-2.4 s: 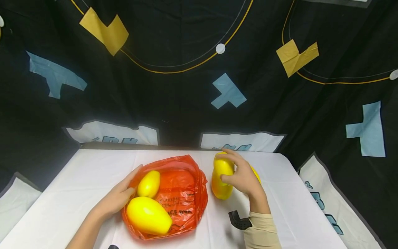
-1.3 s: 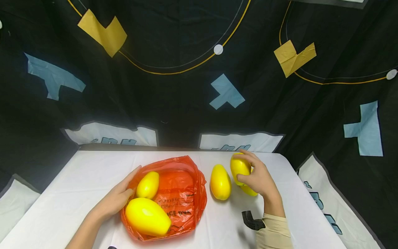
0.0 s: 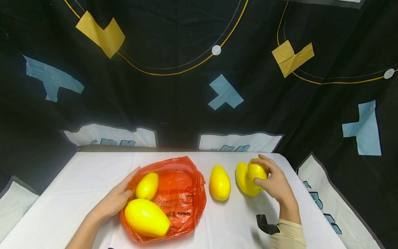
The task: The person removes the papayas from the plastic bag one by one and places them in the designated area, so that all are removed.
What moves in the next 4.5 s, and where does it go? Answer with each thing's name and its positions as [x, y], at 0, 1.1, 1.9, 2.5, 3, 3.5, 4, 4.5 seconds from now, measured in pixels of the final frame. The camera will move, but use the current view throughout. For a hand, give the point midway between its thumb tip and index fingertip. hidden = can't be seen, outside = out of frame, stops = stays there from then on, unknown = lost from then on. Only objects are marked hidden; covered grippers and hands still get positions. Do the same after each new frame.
small yellow papaya: [257, 174] [269, 180] [269, 187] stops
right hand: [248, 170] [259, 174] [260, 180] [258, 183] [258, 181] [263, 172] [257, 169] [245, 168]

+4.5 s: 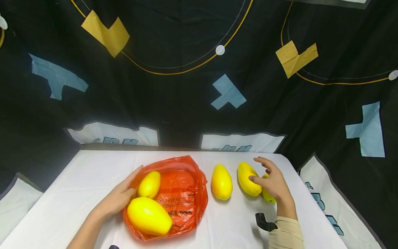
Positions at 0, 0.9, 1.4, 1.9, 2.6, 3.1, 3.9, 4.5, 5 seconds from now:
right hand: [247, 168] [225, 162] [208, 164] [194, 168] [175, 177] [158, 188] [143, 207] [138, 215] [137, 216]

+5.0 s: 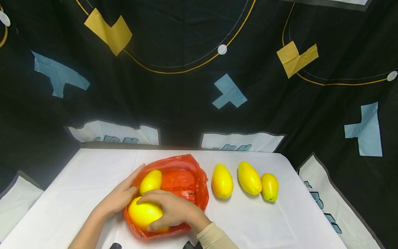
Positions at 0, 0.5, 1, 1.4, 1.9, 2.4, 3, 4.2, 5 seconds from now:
large yellow papaya: [149, 215] [151, 216] [156, 212] [162, 207] [173, 201] [183, 200] [191, 199] [213, 204] [227, 214]
right hand: [139, 214] [140, 215] [147, 210] [153, 204] [164, 198] [174, 196] [184, 196] [206, 200] [219, 207]

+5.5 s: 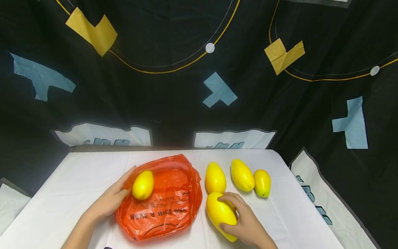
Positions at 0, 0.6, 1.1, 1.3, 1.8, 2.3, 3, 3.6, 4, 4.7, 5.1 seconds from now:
right hand: [213, 210] [213, 212] [213, 211] [214, 208] [215, 197] [207, 189] [188, 179] [166, 170] [153, 172] [140, 175] [135, 180]

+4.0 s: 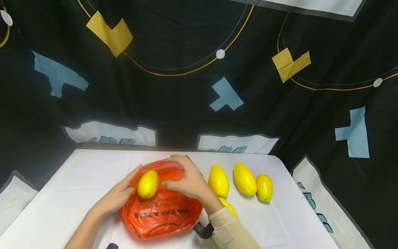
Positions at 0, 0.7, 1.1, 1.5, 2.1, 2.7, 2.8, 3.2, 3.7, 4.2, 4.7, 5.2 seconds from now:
small yellow papaya: [147, 184] [147, 184] [147, 185] [148, 185] [147, 184] [148, 186] [149, 185] [151, 185] [157, 180] [161, 173] [169, 167] [178, 163]
right hand: [160, 171] [146, 174] [142, 178] [139, 180] [135, 185] [137, 189] [137, 189] [141, 187] [146, 181] [151, 176] [160, 170] [169, 166]

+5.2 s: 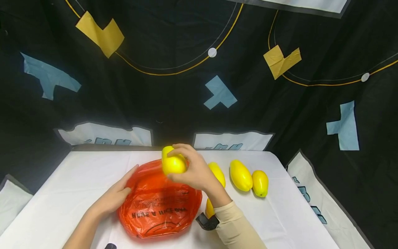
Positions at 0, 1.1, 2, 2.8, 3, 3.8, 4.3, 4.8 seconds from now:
small yellow papaya: [173, 162] [200, 157] [215, 165] [228, 176] [231, 178] [238, 189] [242, 195] [241, 200]
right hand: [164, 165] [192, 159] [207, 167] [220, 177] [223, 181] [229, 191] [233, 197] [231, 201]

